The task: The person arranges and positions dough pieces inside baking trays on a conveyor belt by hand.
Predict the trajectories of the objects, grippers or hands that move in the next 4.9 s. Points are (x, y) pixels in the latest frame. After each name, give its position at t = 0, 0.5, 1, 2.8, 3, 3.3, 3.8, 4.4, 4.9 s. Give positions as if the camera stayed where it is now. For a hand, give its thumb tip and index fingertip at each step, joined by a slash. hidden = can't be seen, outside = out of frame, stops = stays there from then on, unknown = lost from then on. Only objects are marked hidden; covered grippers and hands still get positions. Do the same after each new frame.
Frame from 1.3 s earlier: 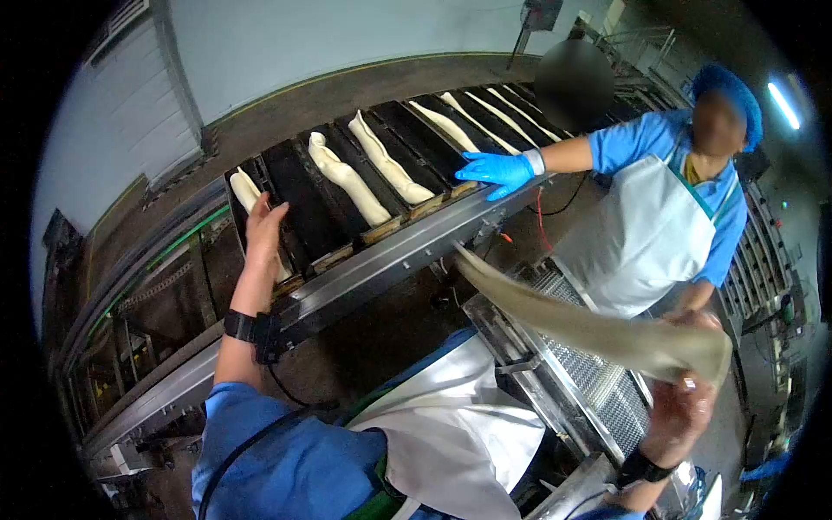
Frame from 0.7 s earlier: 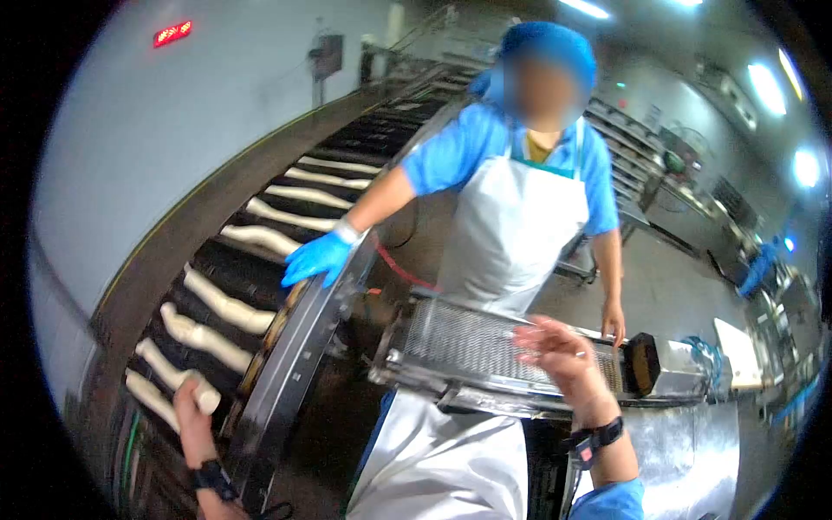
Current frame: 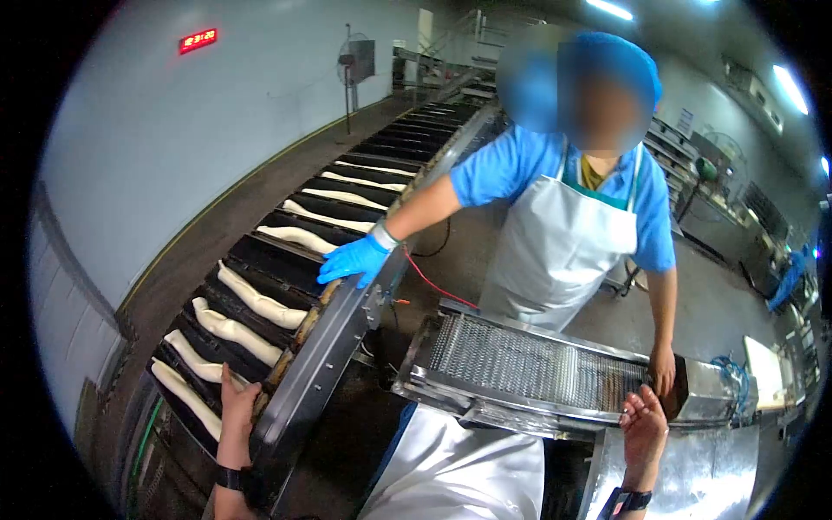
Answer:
long white dough strip: (199, 363) (212, 376) (212, 376) (212, 376) (212, 376) (212, 376) hidden hidden hidden
long white dough strip: (237, 331) (244, 336) (256, 330) (237, 342) (237, 342) (237, 342) hidden hidden hidden
long white dough strip: hidden hidden hidden (286, 271) (280, 280) (292, 317) (258, 315) hidden hidden
left hand: (260, 387)/(229, 357) (251, 325)/(223, 328) (253, 315)/(241, 329) (306, 263)/(311, 260) (286, 295)/(285, 270) (276, 294)/(278, 296) (250, 282)/(245, 274) (348, 226)/(360, 223) (314, 217)/(310, 201)
right hand: (647, 408)/(645, 387) (626, 431)/(621, 418) (623, 434)/(609, 425) (599, 363)/(591, 359) (591, 340)/(584, 336) (591, 318)/(587, 313) (579, 248)/(588, 237) (434, 291)/(442, 273) (389, 249)/(381, 240)

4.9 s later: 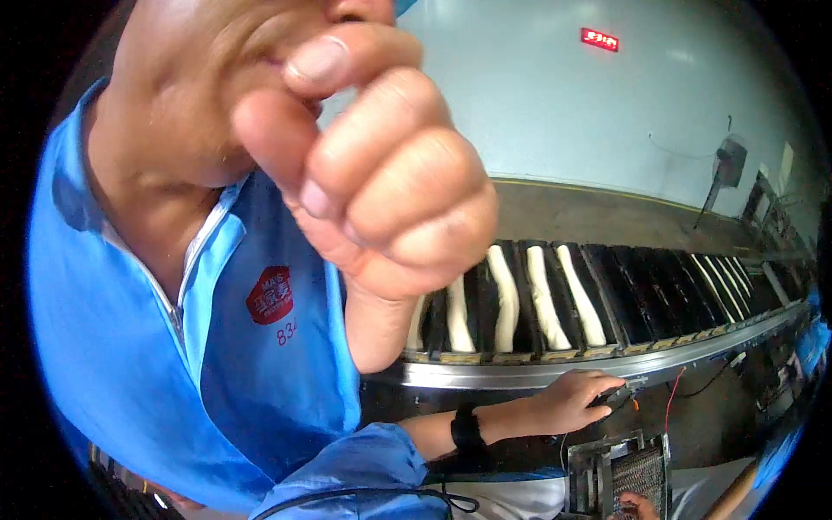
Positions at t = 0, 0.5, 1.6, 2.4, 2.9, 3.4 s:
long white dough strip: hidden hidden outside outside (695, 506) (600, 293)
black multi-slot baking tray: (650, 294) (650, 294) (623, 299) stops
left hand: (602, 409)/(618, 378) (646, 383)/(655, 359) (566, 354)/(538, 324) (576, 350)/(557, 322) (579, 351)/(552, 316) (578, 348)/(549, 313)
right hand: (618, 517)/(626, 496) (658, 499)/(663, 485) outside outside (732, 500)/(734, 491) (676, 451)/(696, 415)

